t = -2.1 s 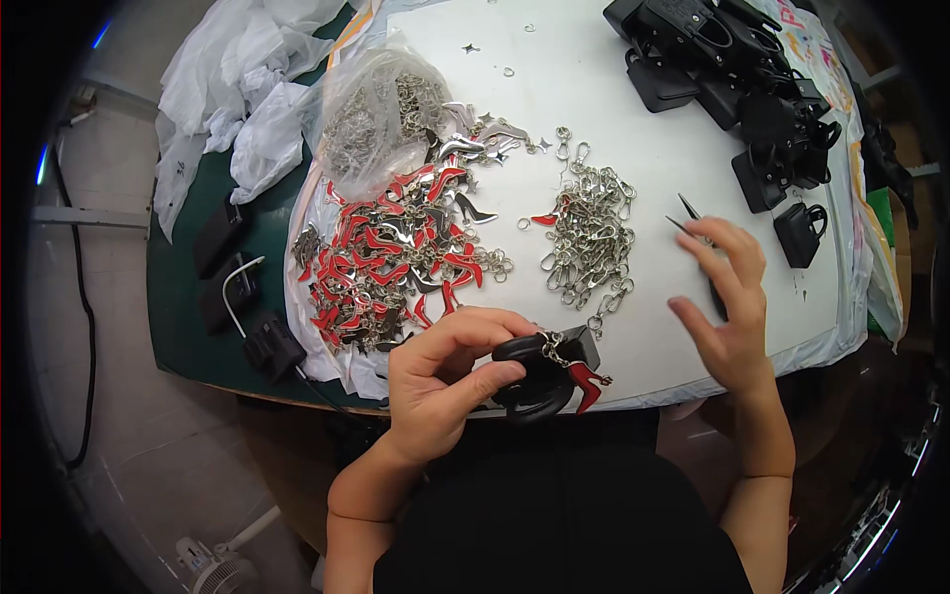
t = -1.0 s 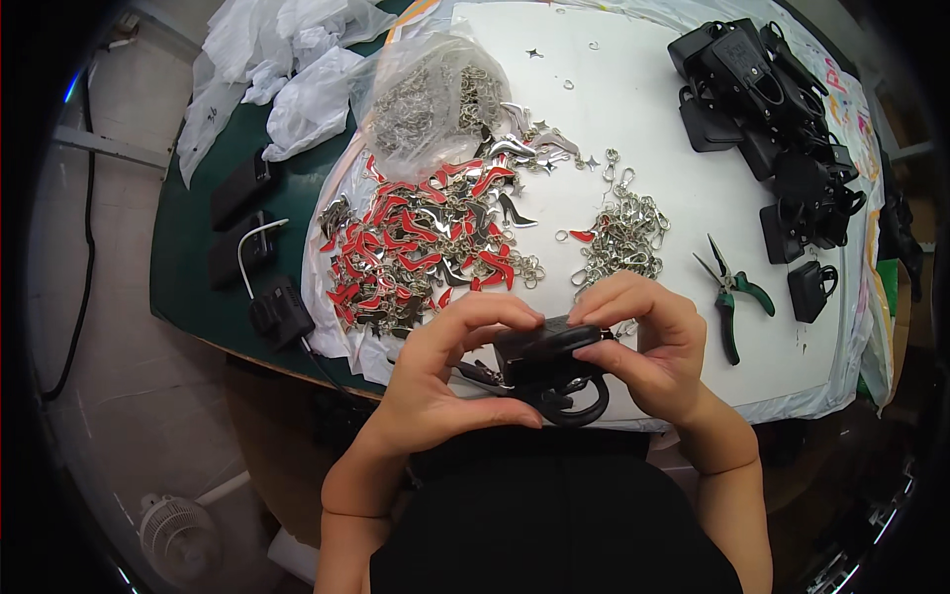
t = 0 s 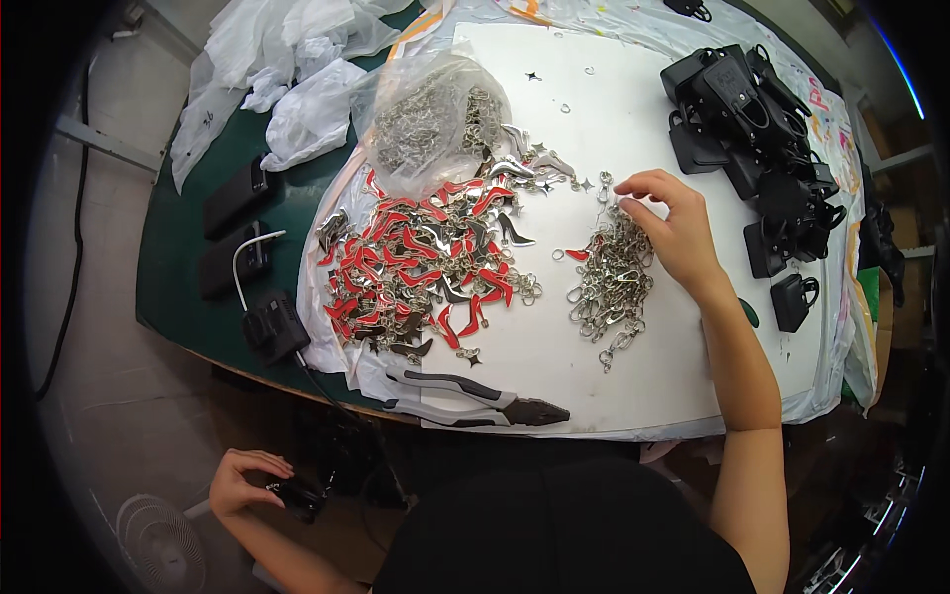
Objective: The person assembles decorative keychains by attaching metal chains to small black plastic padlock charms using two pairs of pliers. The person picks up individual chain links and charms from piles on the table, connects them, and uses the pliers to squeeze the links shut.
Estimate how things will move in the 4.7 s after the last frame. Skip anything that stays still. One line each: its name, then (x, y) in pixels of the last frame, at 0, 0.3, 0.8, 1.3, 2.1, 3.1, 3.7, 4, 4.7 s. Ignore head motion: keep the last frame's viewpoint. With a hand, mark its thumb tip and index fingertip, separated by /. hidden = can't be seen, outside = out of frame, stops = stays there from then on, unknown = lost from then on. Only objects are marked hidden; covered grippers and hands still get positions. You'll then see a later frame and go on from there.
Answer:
black mini handbag: (729, 88) (729, 88) (729, 88) (729, 88) (729, 88) (729, 88) (725, 177) (704, 229) (636, 303)
silver chain with clasp: hidden hidden hidden (622, 237) (630, 250) (688, 260) (729, 273) (690, 284) hidden
left hand: (285, 506)/(284, 476) (313, 486)/(317, 446) (578, 251)/(576, 229) (618, 237)/(617, 214) (637, 238)/(635, 229) (673, 152)/(660, 126) (712, 222)/(712, 143) (696, 304)/(691, 188) (581, 338)/(565, 266)
right hand: (627, 202)/(623, 194) (566, 251)/(563, 240) (648, 254)/(646, 248) (660, 263)/(655, 256) (639, 282)/(636, 268) (683, 265)/(691, 263) (735, 260)/(740, 256) (690, 289)/(704, 282) (665, 303)/(679, 296)

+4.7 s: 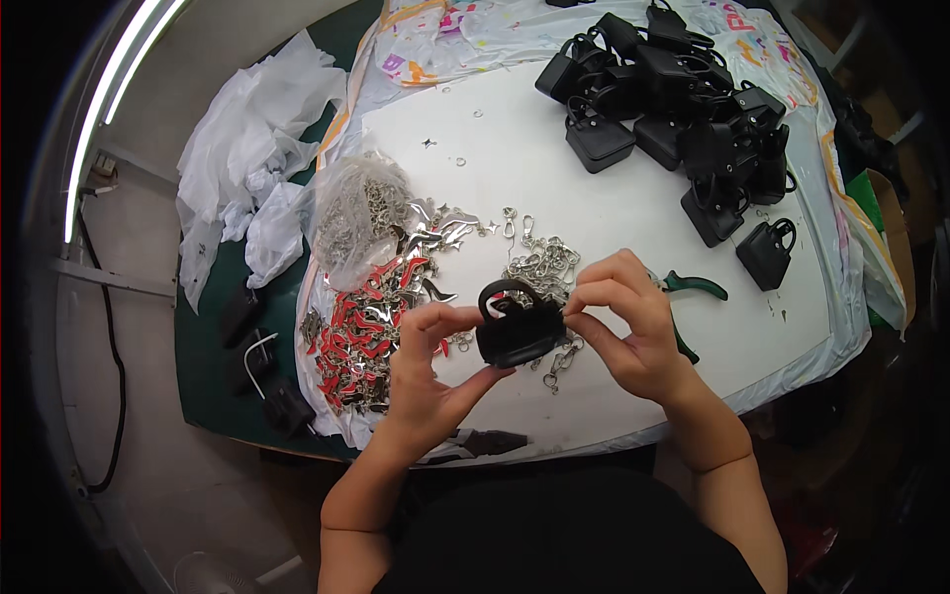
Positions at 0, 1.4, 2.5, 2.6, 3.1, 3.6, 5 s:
black mini handbag: (520, 331) (498, 419) (530, 419) (522, 416) (494, 424) (457, 435) (462, 390)
green-handled needle-nose pliers: (668, 284) (668, 284) (668, 284) (671, 285) (566, 420) (563, 426) (561, 371)
gray and black combination pliers: (475, 443) (451, 441) (432, 431) (426, 428) (409, 432) (391, 440) (424, 429)
silver chain with clasp: hidden hidden (516, 415) (509, 407) (491, 416) (476, 416) (514, 368)
left hand: (507, 369)/(462, 312) (412, 473)/(386, 451) (388, 457)/(368, 438) (384, 453)/(364, 431) (364, 455)/(366, 407) (351, 445)/(348, 404) (589, 550)/(597, 525)
right hand: (571, 318)/(579, 308) (519, 439)/(520, 431) (685, 323)/(709, 257) (685, 322)/(706, 258) (606, 441)/(592, 375) (593, 461)/(592, 393) (583, 396)/(578, 342)

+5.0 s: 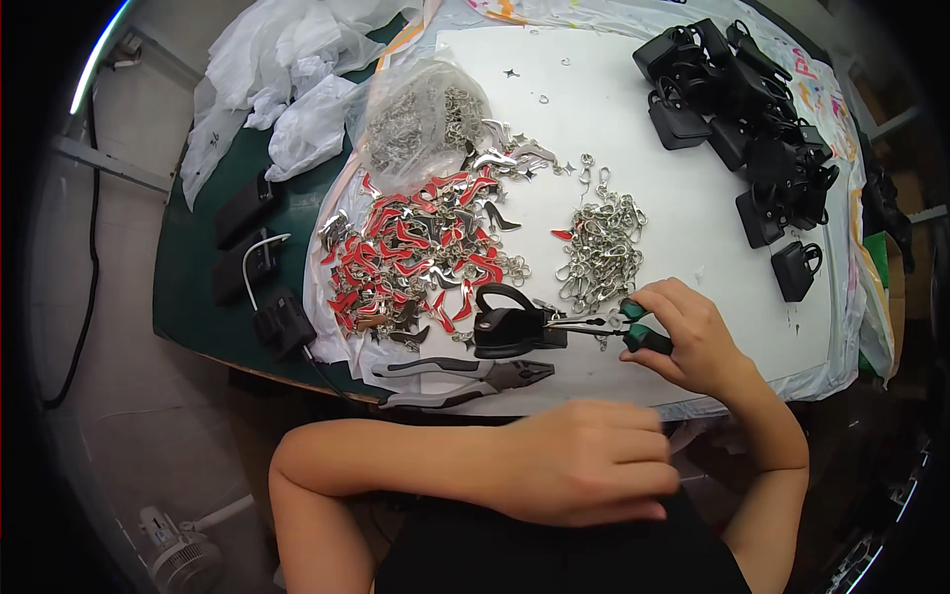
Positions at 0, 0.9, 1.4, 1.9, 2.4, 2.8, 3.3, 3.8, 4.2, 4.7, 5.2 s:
black mini handbag: (512, 328) (497, 306) (497, 306) (497, 306) (497, 306) (497, 306) (523, 321) (548, 335) stops
green-handled needle-nose pliers: (617, 325) (696, 208) stops
red high-heel charm with chain: hidden hidden hidden hidden hidden hidden hidden hidden hidden (478, 270) (470, 208)
pile of silver chain clasps: (603, 252) (603, 252) (603, 252) (603, 252) (603, 252) (603, 252) (603, 252) (604, 247) (602, 304) stops
left hand: (640, 514)/(657, 486) outside/(779, 576) outside/(800, 549) (788, 582)/(790, 545) (705, 568)/(781, 511) (608, 454)/(654, 381) (513, 346)/(493, 304) (539, 384)/(553, 367) (497, 354)/(482, 321) (474, 279)/(472, 258) (455, 226)/(456, 219)
right hand: (625, 357)/(636, 300) (645, 191)/(649, 170) (559, 231)/(556, 224) (569, 248)/(566, 239) (587, 259)/(582, 250) (547, 162)/(544, 155) (583, 173)/(577, 166) (589, 277)/(580, 253) (525, 260)/(533, 252) (545, 226)/(555, 224) (555, 230)/(545, 226)

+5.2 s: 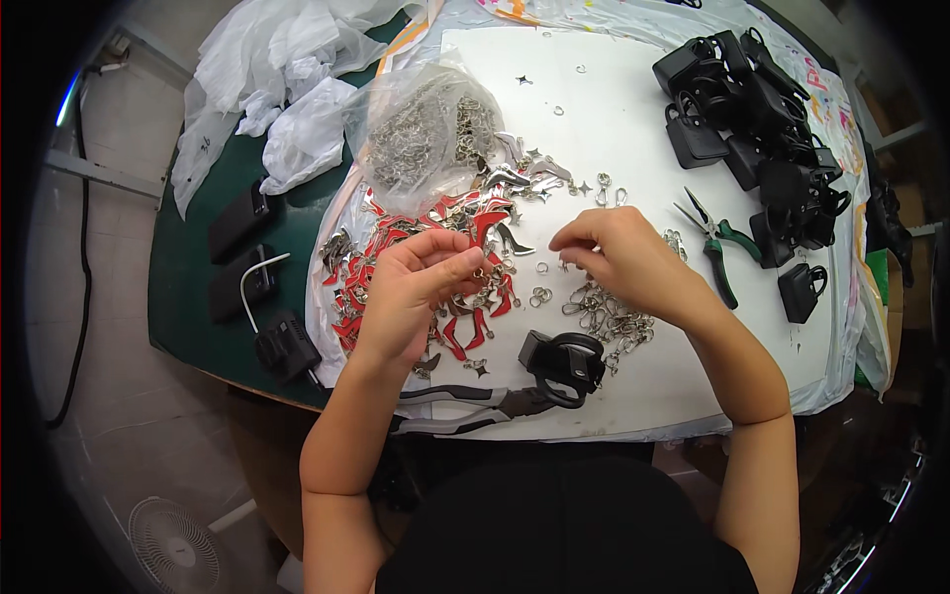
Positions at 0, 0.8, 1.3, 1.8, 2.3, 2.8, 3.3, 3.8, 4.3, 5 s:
black mini handbag: (561, 361) (561, 361) (561, 361) (561, 361) (561, 361) (571, 355) (568, 357) (575, 377) (574, 378) (568, 363)
red high-heel charm with chain: (485, 230) (512, 233) (506, 261) (517, 282) (545, 343) hidden hidden hidden hidden hidden
left hand: (469, 251)/(470, 241) (493, 259)/(497, 250) (502, 268)/(493, 248) (493, 245)/(530, 258) (529, 372)/(540, 333) (590, 373)/(545, 350) (568, 331)/(568, 312) (577, 363)/(575, 338) (572, 364)/(561, 335) (576, 380)/(575, 371)
right hand: (572, 253)/(561, 248) (533, 285)/(525, 270) (544, 284)/(545, 271) (528, 268)/(529, 239) (549, 316)/(528, 303) (567, 313)/(568, 307) (603, 375)/(604, 369) (589, 359)/(592, 345) (584, 360)/(588, 339) (602, 382)/(598, 370)

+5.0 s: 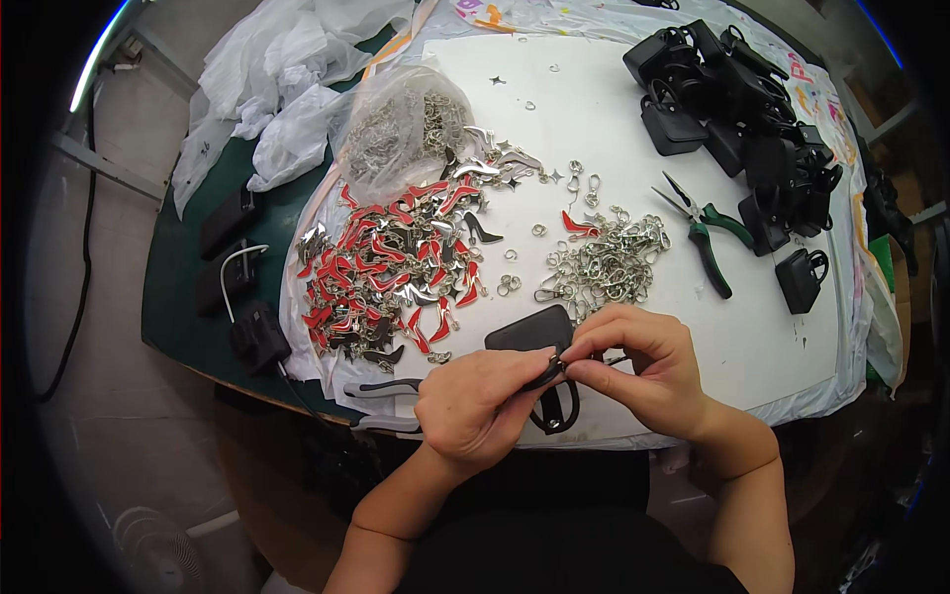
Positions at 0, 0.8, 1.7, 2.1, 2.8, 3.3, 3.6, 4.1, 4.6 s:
black mini handbag: (531, 349) (522, 352) (551, 397) (550, 401) (534, 393) (510, 393) (501, 394) (501, 405) (508, 394)
green-handled needle-nose pliers: (698, 217) (698, 217) (698, 217) (698, 217) (710, 218) (623, 441) (616, 445) (621, 458) (631, 439)
gray and black combination pliers: (420, 405) (420, 405) (471, 437) (474, 446) (447, 430) (424, 433) (423, 432) (424, 445) (432, 432)
red high-heel charm with chain: hidden hidden hidden hidden (580, 415) (556, 429) hidden hidden hidden
left hand: (545, 373)/(539, 357) (543, 389)/(543, 377) (440, 467)/(409, 438) (434, 473)/(411, 433) (398, 439)/(373, 404) (383, 438)/(371, 394) (376, 442)/(369, 396) (385, 441)/(366, 388) (403, 445)/(381, 389)
right hand: (573, 371)/(567, 357) (567, 380)/(576, 373) (585, 449)/(586, 431) (581, 457)/(576, 438) (708, 251)/(729, 210) (657, 471)/(647, 391) (647, 480)/(646, 397) (642, 500)/(641, 419) (651, 480)/(655, 396)

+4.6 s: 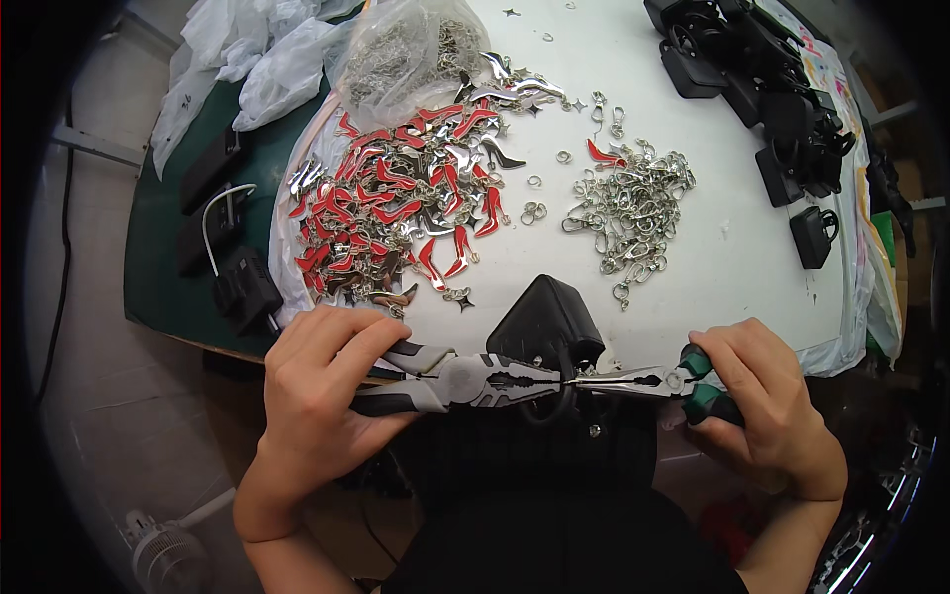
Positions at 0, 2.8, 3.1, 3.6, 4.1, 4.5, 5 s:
black mini handbag: (545, 333) (515, 379) (432, 390) (502, 373) (448, 371) (472, 426) (505, 363)
green-handled needle-nose pliers: (675, 382) (744, 232) stops
gray and black combination pliers: (463, 380) (391, 354) stops
red high-heel charm with chain: hidden (490, 268) (442, 283) (486, 249) (434, 304) (441, 295) (477, 255)
left hand: (418, 400)/(394, 335) (541, 430)/(511, 316) (461, 490)/(451, 278) (487, 483)/(510, 274) (445, 473)/(456, 264) (478, 512)/(479, 327) (508, 413)/(526, 289)

